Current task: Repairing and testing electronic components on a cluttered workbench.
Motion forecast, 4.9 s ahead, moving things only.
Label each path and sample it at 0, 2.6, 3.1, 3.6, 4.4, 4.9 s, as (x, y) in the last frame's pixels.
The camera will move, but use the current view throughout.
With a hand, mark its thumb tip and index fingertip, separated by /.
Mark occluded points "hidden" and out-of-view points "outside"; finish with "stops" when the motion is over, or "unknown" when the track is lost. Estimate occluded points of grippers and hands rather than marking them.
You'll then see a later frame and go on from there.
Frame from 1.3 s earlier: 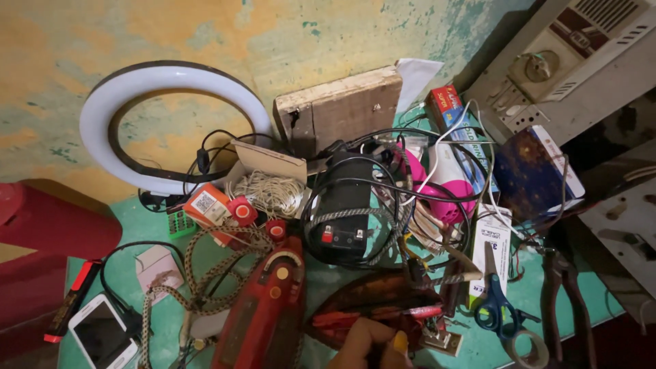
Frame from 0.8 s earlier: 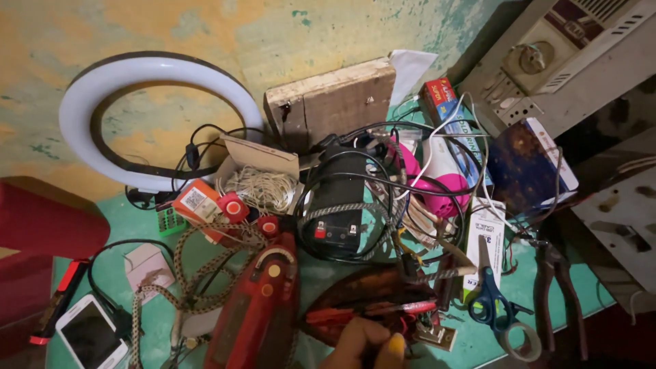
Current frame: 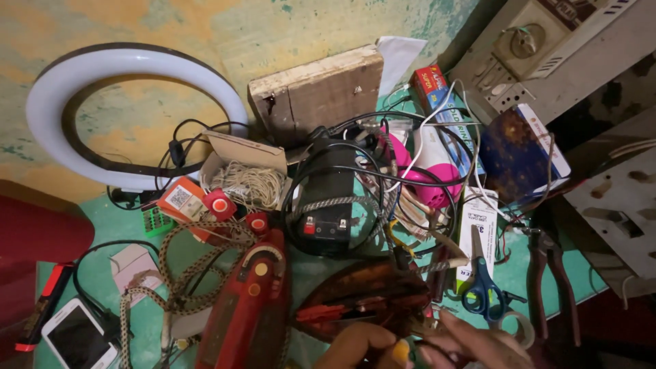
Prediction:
small white LED strip module with wires: hidden (409, 364) (405, 356) (374, 332) (356, 299) (372, 302)
left hand: (399, 350)/(384, 346) (389, 363)/outside unknown
right hand: (431, 345)/(445, 305) outside/(456, 341) (448, 352)/(485, 343) (441, 353)/(475, 338) outside/(453, 329) (434, 361)/(435, 342)

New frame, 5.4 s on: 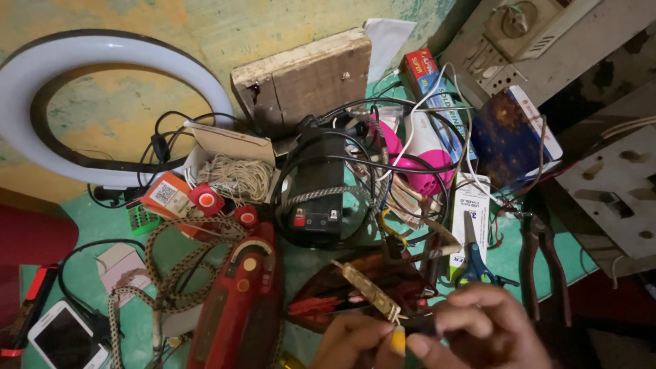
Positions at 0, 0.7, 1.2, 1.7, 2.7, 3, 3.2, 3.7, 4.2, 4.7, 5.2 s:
left hand: (395, 338)/(390, 331) (385, 341)/(386, 325) (375, 365)/(384, 336) unknown
right hand: (423, 334)/(450, 300) (424, 353)/(462, 284) (463, 312)/(420, 329) (478, 353)/(478, 308) (421, 332)/(466, 308) (427, 330)/(479, 297) (425, 333)/(481, 296) (446, 352)/(448, 306) (418, 332)/(467, 284) (410, 338)/(469, 284) (416, 341)/(466, 297)

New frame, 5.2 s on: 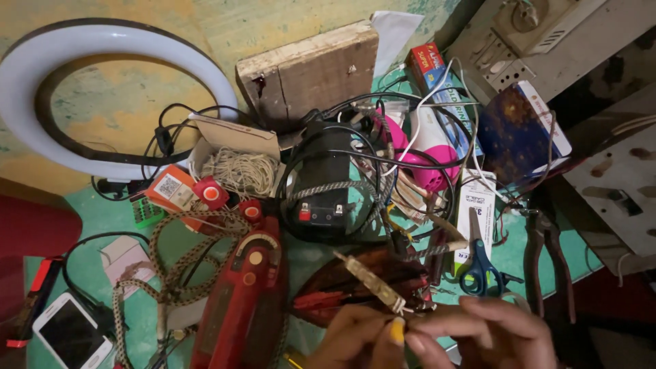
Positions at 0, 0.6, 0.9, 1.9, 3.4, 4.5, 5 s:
small white LED strip module with wires: (374, 284) (383, 298) (385, 301) (353, 287) (342, 289) hidden (307, 278)
left hand: (397, 345)/(398, 331) (406, 340)/(408, 330) (405, 341)/(401, 319) (382, 326)/(381, 321) (365, 320)/(362, 314) (310, 300)/(315, 286) (259, 312)/(250, 286)
right hand: (422, 336)/(473, 293) (433, 325)/(496, 299) (433, 319)/(485, 287) (409, 334)/(460, 277) (472, 344)/(465, 290) outside/(379, 357) (382, 309)/(364, 278)

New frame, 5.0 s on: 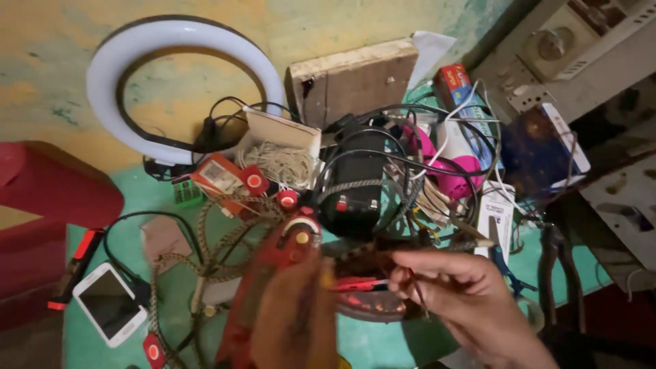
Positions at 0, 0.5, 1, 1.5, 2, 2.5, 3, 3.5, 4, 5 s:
left hand: (316, 278)/(309, 256) (374, 262)/(376, 237) (368, 231)/(368, 228) (369, 218)/(364, 217) (360, 205)/(361, 210) (358, 207)/(361, 211) (358, 209)/(363, 214) (357, 208)/(363, 214) (358, 206)/(362, 213) (368, 239)/(361, 228)
right hand: (422, 288)/(404, 261) (386, 264)/(375, 250) (391, 240)/(382, 236) (385, 219)/(389, 213) (385, 215)/(386, 216) (386, 215)/(387, 220) (386, 219)/(385, 224) (385, 219)/(386, 226) (386, 220)/(385, 227) (384, 249)/(375, 233)

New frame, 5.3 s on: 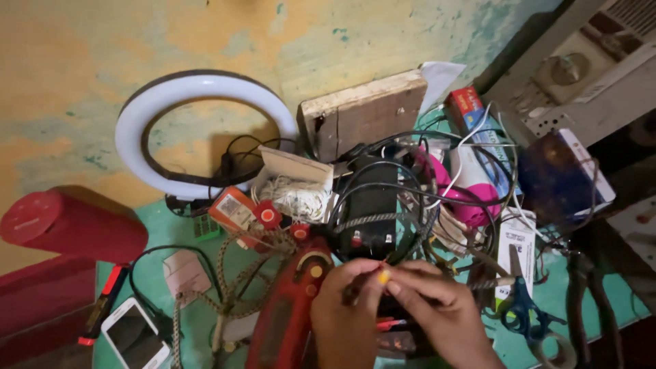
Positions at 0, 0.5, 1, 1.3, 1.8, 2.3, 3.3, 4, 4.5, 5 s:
left hand: (379, 276)/(374, 267) (381, 275)/(380, 272) (372, 252)/(370, 248) (371, 252)/(354, 249) (367, 245)/(350, 243) (365, 246)/(348, 247) (366, 244)/(349, 245) stops
right hand: (397, 291)/(388, 271) (396, 271)/(391, 256) (401, 261)/(401, 257) (399, 257)/(411, 262) (408, 248)/(414, 252) (404, 254)/(415, 255) stops

